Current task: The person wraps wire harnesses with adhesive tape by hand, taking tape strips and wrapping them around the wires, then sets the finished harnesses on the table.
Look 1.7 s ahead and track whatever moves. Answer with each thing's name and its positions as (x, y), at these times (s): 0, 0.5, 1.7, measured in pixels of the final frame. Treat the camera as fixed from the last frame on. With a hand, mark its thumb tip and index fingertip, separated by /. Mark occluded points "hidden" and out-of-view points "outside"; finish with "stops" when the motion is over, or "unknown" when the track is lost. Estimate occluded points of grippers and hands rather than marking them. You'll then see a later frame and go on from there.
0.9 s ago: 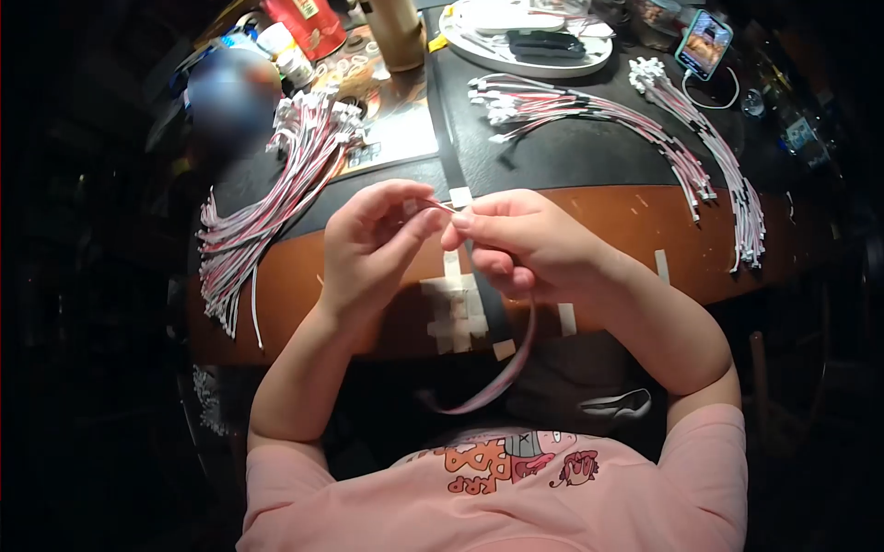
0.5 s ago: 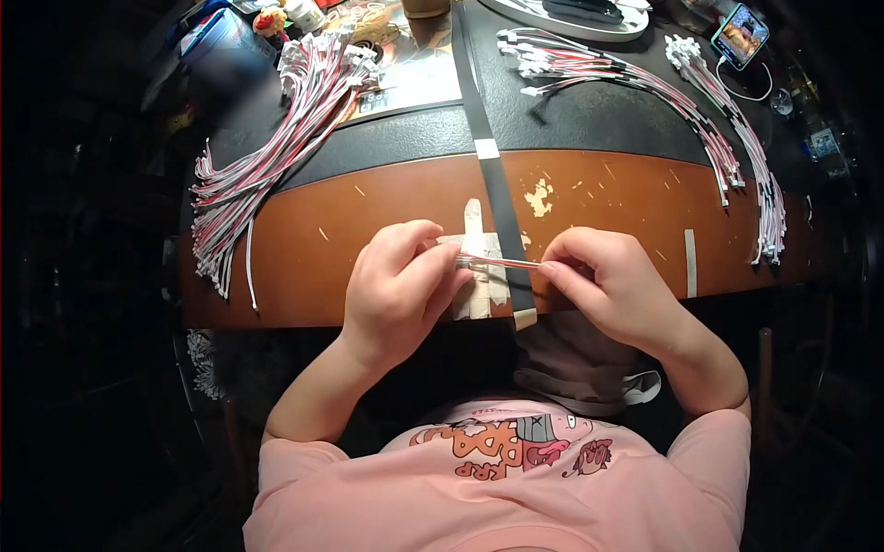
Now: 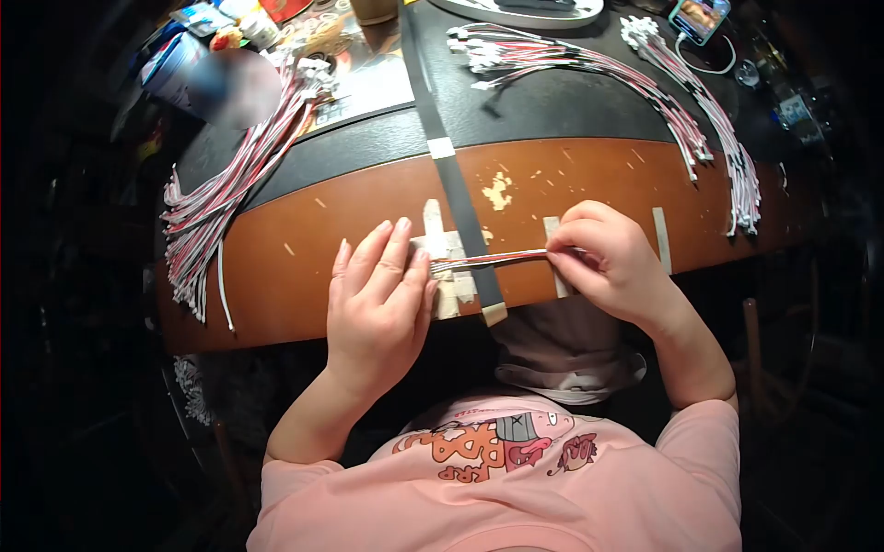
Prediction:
red, white and black wire harness: (528, 255) (537, 246) (548, 116)
left hand: (424, 284)/(422, 258) (447, 264)/(443, 237) (430, 126)/(437, 133)
right hand: (561, 256)/(558, 255) (565, 248)/(562, 245) (464, 181)/(459, 156)

